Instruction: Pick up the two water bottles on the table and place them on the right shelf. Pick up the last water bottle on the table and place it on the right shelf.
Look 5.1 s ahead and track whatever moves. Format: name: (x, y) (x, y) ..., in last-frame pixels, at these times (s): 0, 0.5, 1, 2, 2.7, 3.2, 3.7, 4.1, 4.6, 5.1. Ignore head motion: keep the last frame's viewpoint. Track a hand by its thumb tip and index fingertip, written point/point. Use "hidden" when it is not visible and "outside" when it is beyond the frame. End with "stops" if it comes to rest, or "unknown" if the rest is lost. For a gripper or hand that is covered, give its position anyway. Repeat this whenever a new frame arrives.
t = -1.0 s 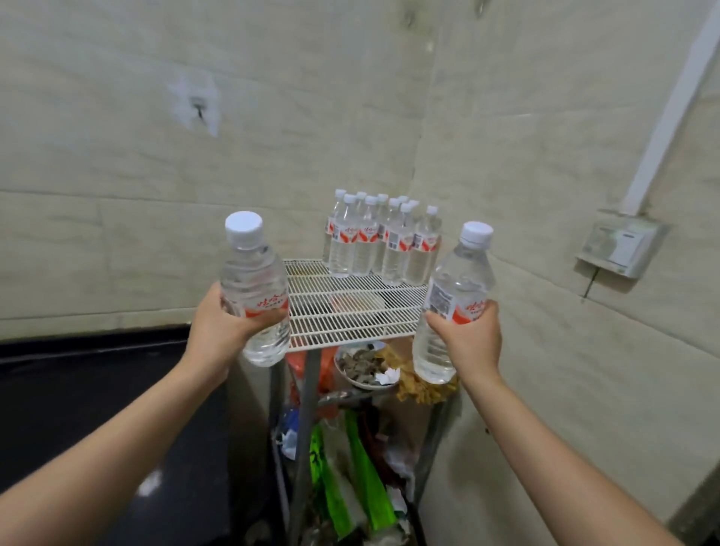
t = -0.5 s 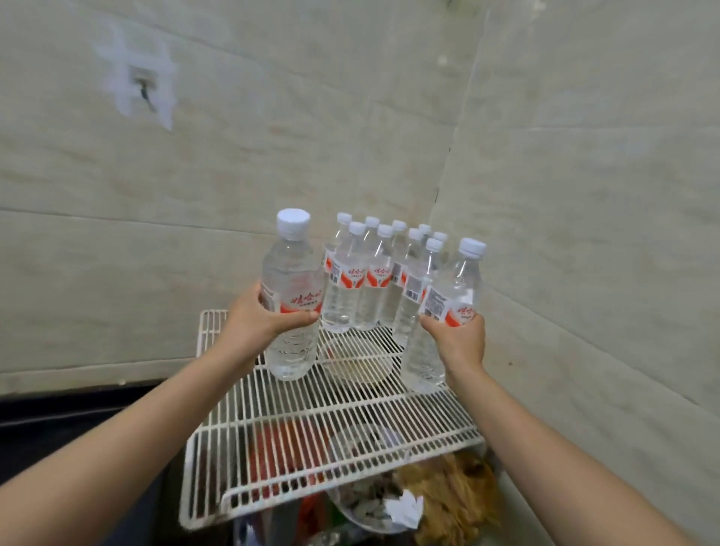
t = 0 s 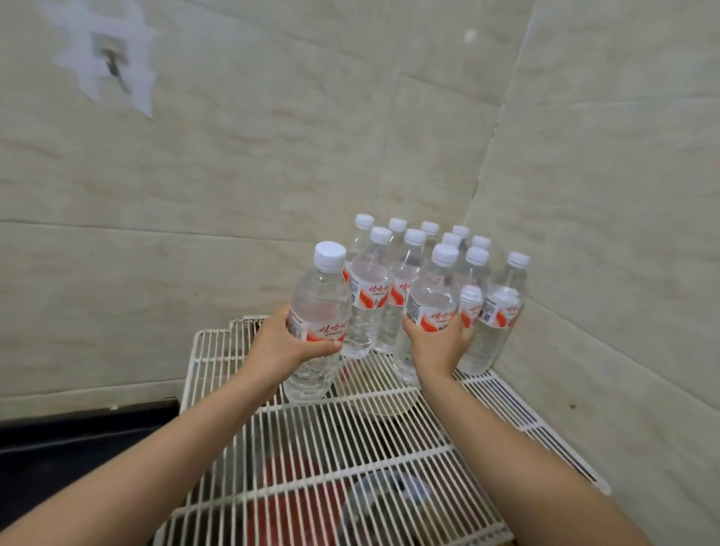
clear water bottle with red label: (318, 323) (358, 314) (391, 316) stops
left hand: (344, 348)/(322, 312) (384, 330)/(365, 308) (415, 334)/(390, 305) outside unknown
right hand: (403, 316)/(442, 311) (401, 352)/(438, 340) (423, 358)/(440, 341) outside unknown

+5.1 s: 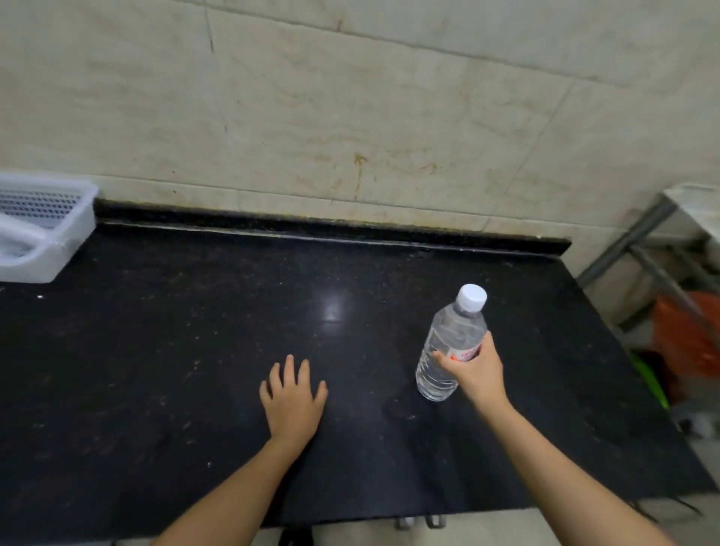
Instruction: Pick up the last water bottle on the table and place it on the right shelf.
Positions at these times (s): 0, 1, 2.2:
clear water bottle with red label: (451, 343) outside outside
left hand: (324, 393)/(306, 377) outside outside
right hand: (430, 356)/(459, 329) outside outside

